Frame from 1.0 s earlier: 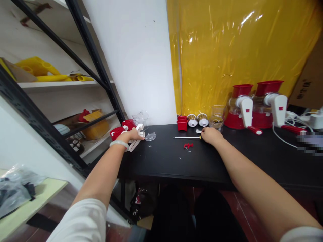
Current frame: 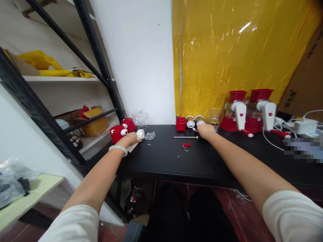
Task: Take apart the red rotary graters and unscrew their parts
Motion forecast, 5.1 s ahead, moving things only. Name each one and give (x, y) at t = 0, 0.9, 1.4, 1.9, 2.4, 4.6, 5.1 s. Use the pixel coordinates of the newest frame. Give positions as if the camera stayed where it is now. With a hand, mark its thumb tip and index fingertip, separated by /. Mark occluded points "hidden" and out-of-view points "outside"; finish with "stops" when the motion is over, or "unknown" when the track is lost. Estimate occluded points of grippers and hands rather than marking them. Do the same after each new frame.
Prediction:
white crank cover strip: (195, 130) (139, 150) (132, 150) (138, 148) stops
clear plastic grater housing: (215, 119) (215, 119) (215, 119) (215, 119) (215, 119) (183, 111) (169, 117)
left hand: (141, 140)/(137, 137) (137, 137)/(133, 137) (136, 146)/(135, 137) (140, 145)/(136, 141) (145, 144)/(139, 139) (191, 116)/(183, 112) (160, 114)/(169, 115)
right hand: (200, 130)/(199, 131) (138, 144)/(139, 144) (138, 146)/(136, 141) (148, 139)/(146, 132) (159, 142)/(153, 137) (183, 99)/(192, 90) (203, 139)/(204, 136)

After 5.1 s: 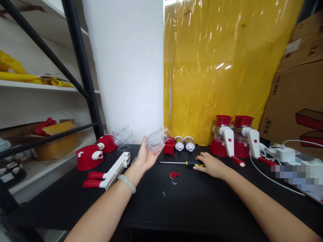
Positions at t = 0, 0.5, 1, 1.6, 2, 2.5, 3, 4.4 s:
clear plastic grater housing: (156, 140) (154, 143) (151, 144) (153, 144) stops
black and yellow screwdriver: (187, 163) (199, 149) (197, 150) (196, 151) (196, 149) (195, 150) (196, 152) (197, 149)
left hand: (147, 136)/(157, 137) (154, 141)/(153, 139) (148, 140)/(150, 141) (153, 141)/(154, 144) stops
right hand: (194, 167)/(196, 162) (206, 152)/(209, 152) (204, 153)/(207, 152) (204, 154)/(206, 153) (203, 152)/(206, 149) (205, 149)/(205, 150) (206, 145)/(207, 155) (213, 142)/(208, 146)

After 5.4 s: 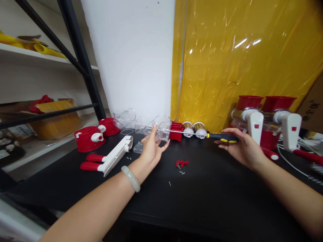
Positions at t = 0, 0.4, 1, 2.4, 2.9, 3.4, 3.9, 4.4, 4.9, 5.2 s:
clear plastic grater housing: (156, 128) (157, 128) (157, 128) (165, 129) (165, 128) stops
black and yellow screwdriver: (208, 135) (210, 136) (210, 136) (220, 134) stops
left hand: (158, 125)/(157, 130) (158, 125)/(156, 130) (158, 126)/(158, 130) (168, 131)/(166, 132) (167, 130)/(165, 132) (165, 129)/(164, 130) stops
right hand: (232, 130)/(226, 133) (229, 137)/(230, 131) (235, 129)/(229, 132) (245, 124)/(240, 130) (240, 128)/(241, 129) (244, 131)/(241, 126) (244, 130)/(241, 126) (244, 126)/(238, 128) unknown

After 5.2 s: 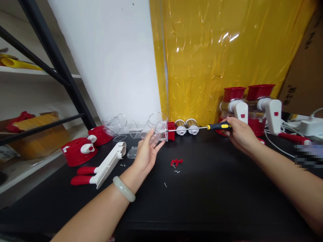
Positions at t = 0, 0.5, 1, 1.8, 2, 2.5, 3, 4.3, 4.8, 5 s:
black and yellow screwdriver: (208, 127) (214, 127) (210, 136) (213, 129) (212, 129) (211, 129) hidden (202, 132) stops
small silver screw: hidden (172, 136) (175, 152) stops
right hand: (223, 117)/(223, 123) (230, 118)/(230, 122) (223, 123)/(223, 127) (230, 120)/(229, 123) stops

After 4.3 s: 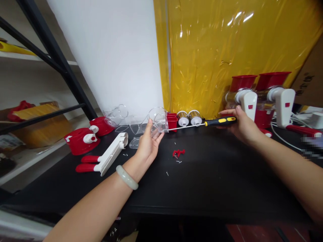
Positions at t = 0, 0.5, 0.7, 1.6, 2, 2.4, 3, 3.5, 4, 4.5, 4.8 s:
clear plastic grater housing: (154, 122) (155, 122) (154, 122) (154, 122) (154, 122) (154, 122) (153, 121) (161, 122) (158, 123) stops
black and yellow screwdriver: (206, 124) (206, 123) (206, 123) (207, 123) (207, 122) (207, 123) (206, 124) (213, 126) stops
left hand: (152, 120)/(155, 120) (152, 120)/(154, 120) (151, 120)/(154, 120) (152, 120)/(154, 120) (152, 120)/(155, 121) (151, 120)/(154, 120) (151, 119)/(154, 120) (163, 117)/(162, 121) (161, 122)/(159, 126) stops
right hand: (230, 109)/(226, 116) (227, 113)/(226, 116) (225, 118)/(226, 115) (224, 118)/(226, 115) (224, 117)/(226, 114) (225, 120)/(226, 114) (224, 114)/(223, 118) (231, 112)/(233, 121) (229, 116)/(231, 123) (227, 118)/(228, 124) (233, 117)/(229, 121)

